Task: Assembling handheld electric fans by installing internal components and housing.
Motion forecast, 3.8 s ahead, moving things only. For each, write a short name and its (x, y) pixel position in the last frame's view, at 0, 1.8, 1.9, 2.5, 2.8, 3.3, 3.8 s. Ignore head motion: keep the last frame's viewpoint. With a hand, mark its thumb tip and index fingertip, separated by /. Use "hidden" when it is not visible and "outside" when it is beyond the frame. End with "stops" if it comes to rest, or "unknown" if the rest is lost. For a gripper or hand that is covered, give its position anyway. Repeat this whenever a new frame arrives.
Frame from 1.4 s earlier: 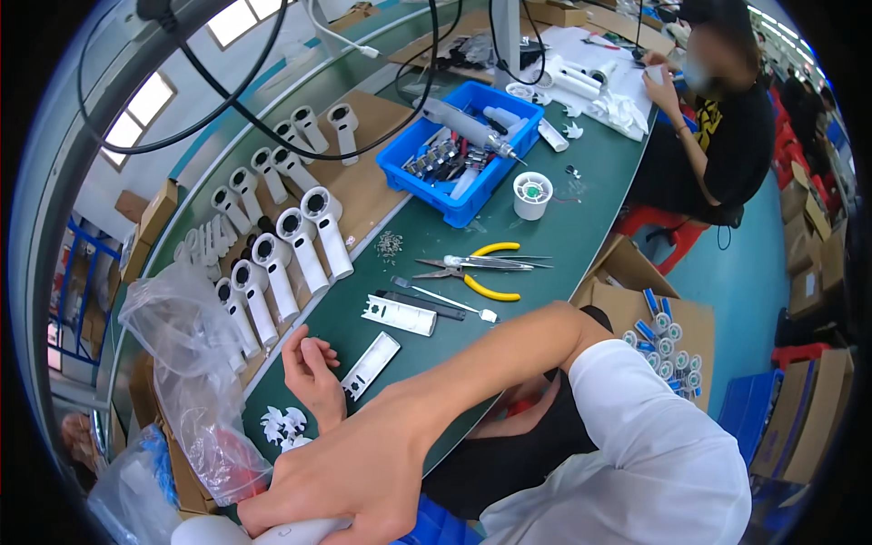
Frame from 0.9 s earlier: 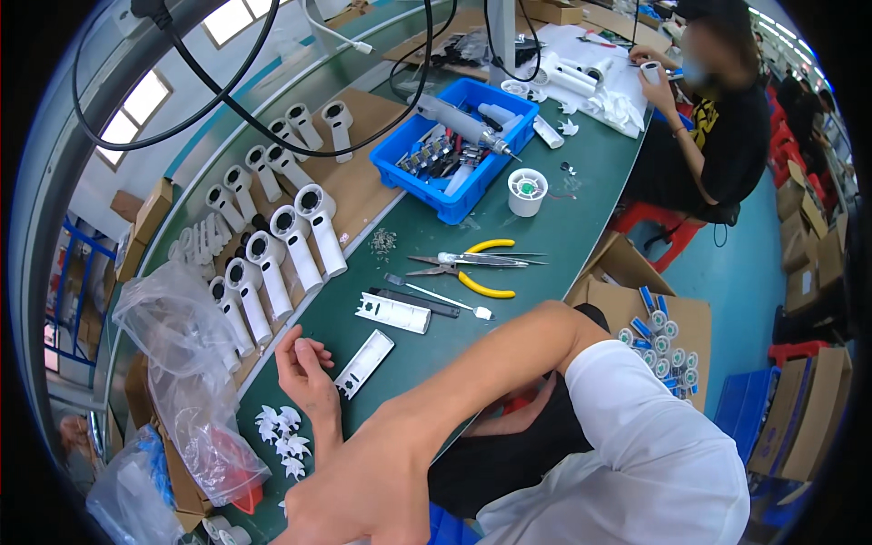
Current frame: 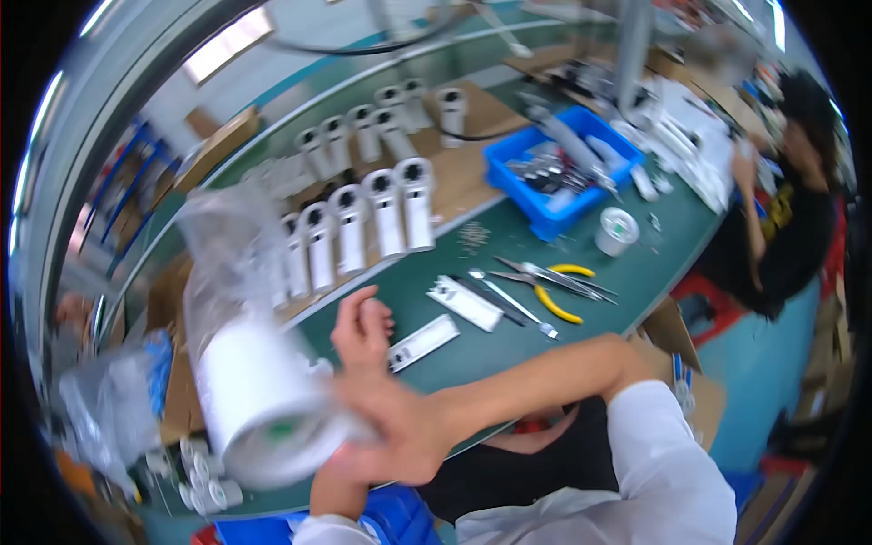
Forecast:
white handheld fan: (279, 416) (378, 303) (380, 304) (363, 348) (358, 349) (393, 349) (449, 322)
left hand: (370, 303)/(373, 291) (354, 325)/(350, 280) (356, 326)/(351, 281) (264, 346)/(320, 287) (276, 334)/(332, 291) (326, 324)/(376, 315) (391, 333)/(446, 316)
right hand: (341, 470)/(306, 423) (401, 294)/(384, 318) (400, 296)/(385, 320) (390, 363)/(382, 327) (388, 361)/(382, 328) (393, 372)/(378, 305) (457, 261)/(420, 279)

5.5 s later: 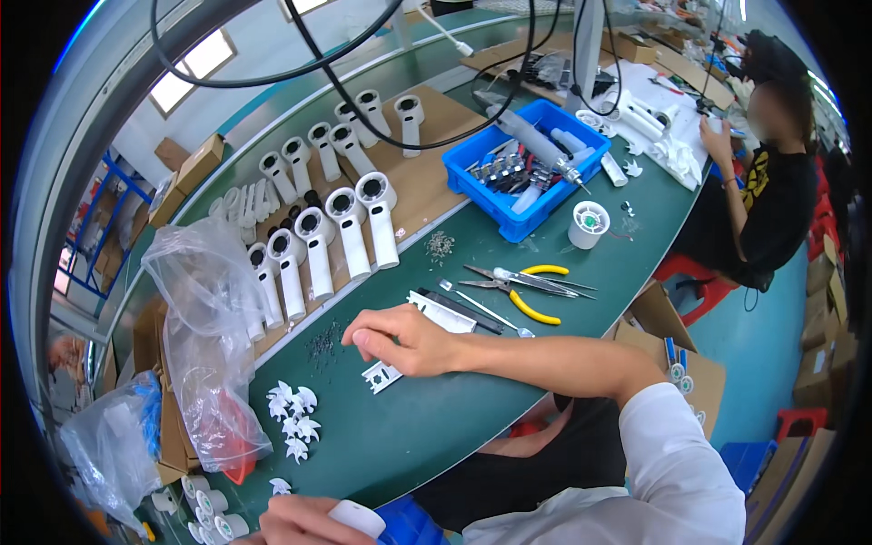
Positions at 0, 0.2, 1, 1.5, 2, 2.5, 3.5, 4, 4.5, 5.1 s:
white handheld fan: (354, 520) (328, 531) (313, 500) (345, 520) (368, 521) (294, 539) (348, 350) (348, 352) (354, 533) outside
left hand: outside outside outside/(260, 530) outside outside outside/(268, 534) (375, 361)/(360, 350) (374, 360)/(357, 347) outside outside
right hand: (361, 337)/(350, 343) (355, 348)/(347, 352) (358, 369)/(348, 365) (356, 375)/(345, 368) (357, 371)/(347, 366) (353, 373)/(343, 368) (372, 346)/(331, 313) (371, 345)/(329, 312) (357, 347)/(320, 319) (362, 345)/(328, 318)

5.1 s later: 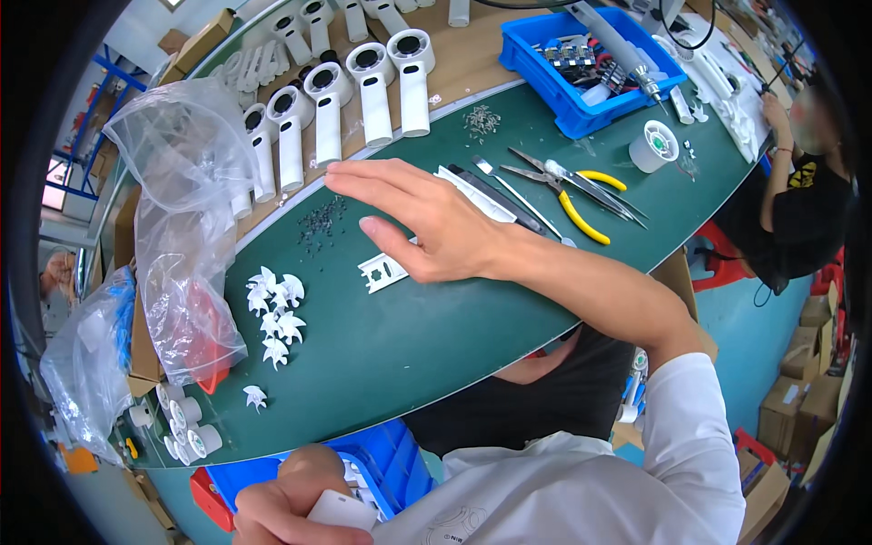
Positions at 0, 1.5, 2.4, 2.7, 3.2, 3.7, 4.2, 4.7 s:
white handheld fan: (338, 515) (358, 217) (355, 216) (354, 215) (357, 211) (358, 209) (426, 254) (430, 261)
metal pry tool: (523, 202) (523, 202) (523, 202) (523, 202) (523, 202) (523, 202) (523, 202) (540, 216)
left hand: outside (385, 231)/(355, 209) unknown
right hand: (372, 226)/(334, 185) (389, 213)/(349, 161) (390, 210)/(348, 160) (390, 213)/(349, 164) (392, 209)/(353, 158) (393, 207)/(354, 158) (565, 193)/(562, 177) (568, 249)/(574, 236)

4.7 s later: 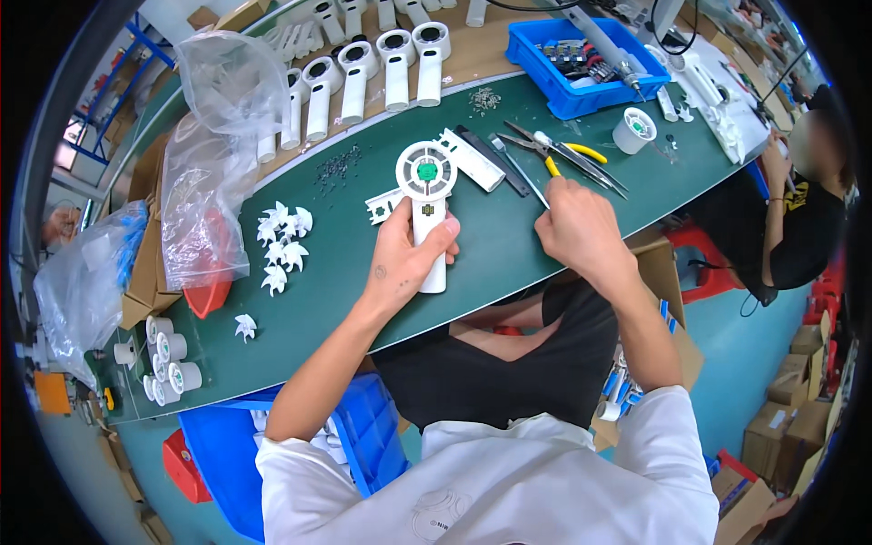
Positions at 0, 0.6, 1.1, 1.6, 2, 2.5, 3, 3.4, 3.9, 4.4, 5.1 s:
white handheld fan: (429, 202) (432, 207) (434, 205) (428, 217) (449, 241) (436, 234) (432, 243) (424, 247) (425, 245) (430, 246) (434, 244)
metal pry tool: (529, 183) (558, 218) (533, 207) (540, 212) (574, 231) (539, 167) (531, 167) (493, 201) (515, 240) (533, 215) (542, 241)
left hand: (458, 223)/(448, 215) (455, 228)/(446, 217) (456, 229)/(451, 220) (420, 206)/(449, 224) (451, 235)/(449, 265) (446, 263)/(430, 217) (432, 267)/(436, 219) (426, 272)/(428, 222) (429, 271)/(432, 217) stops
right hand: (552, 213)/(558, 203) (582, 214)/(588, 211) (544, 207)/(545, 198) (545, 222)/(537, 211) (545, 235)/(539, 231) (502, 181)/(499, 182) (476, 207)/(480, 205) (473, 223)/(466, 216) (471, 236)/(467, 226) (474, 244)/(481, 229) (481, 254)/(471, 230)

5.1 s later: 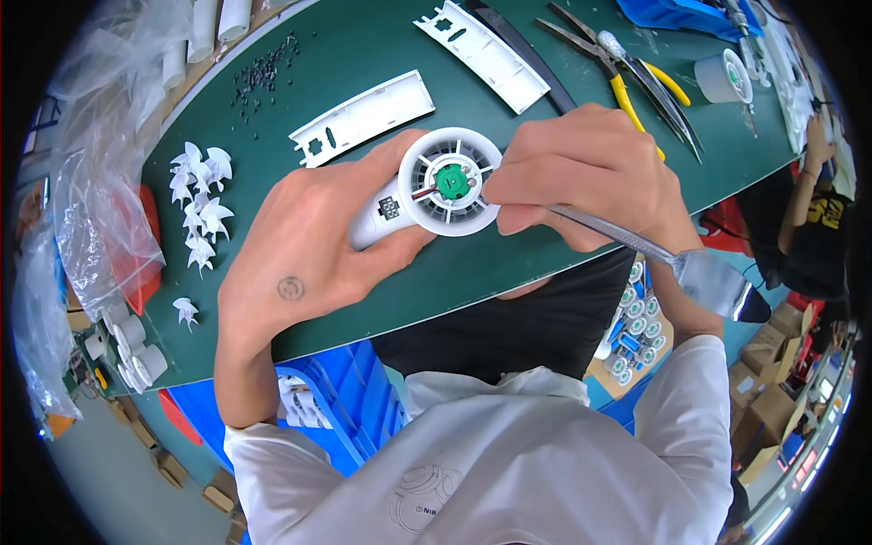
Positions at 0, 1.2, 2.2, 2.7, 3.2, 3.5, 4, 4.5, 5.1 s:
white handheld fan: (422, 193) (423, 192) (422, 157) (367, 103) (362, 99) (341, 105) outside outside outside
metal pry tool: (613, 232) (610, 227) (593, 87) (569, 89) stops
left hand: (421, 233)/(431, 145) (416, 235)/(421, 149) (445, 207)/(415, 94) (413, 161)/(361, 60) (390, 144)/(315, 46) (364, 142)/(306, 46) unknown
right hand: (502, 221)/(494, 188) (498, 219)/(492, 186) (594, 124)/(618, 154) (604, 101)/(619, 92) (549, 162)/(545, 147) (548, 163)/(545, 150) (547, 163)/(542, 144) (549, 161)/(546, 145) (558, 156)/(554, 144)

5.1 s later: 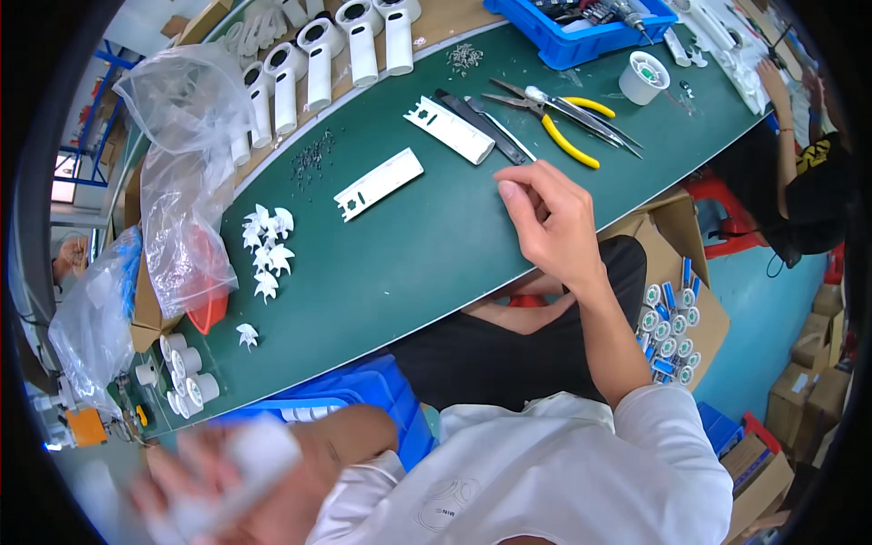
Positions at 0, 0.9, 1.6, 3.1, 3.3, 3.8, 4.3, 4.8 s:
white handheld fan: (204, 493) (278, 497) (275, 513) (400, 274) (413, 274) (419, 274) (422, 275) (555, 277)
left hand: outside/(167, 515) outside unknown
right hand: (506, 189)/(502, 182) (507, 187)/(503, 181) (505, 187)/(499, 181) (447, 323)/(441, 276) (437, 344)/(442, 285) (435, 325)/(446, 269) (440, 318)/(449, 257) (576, 325)/(495, 273)

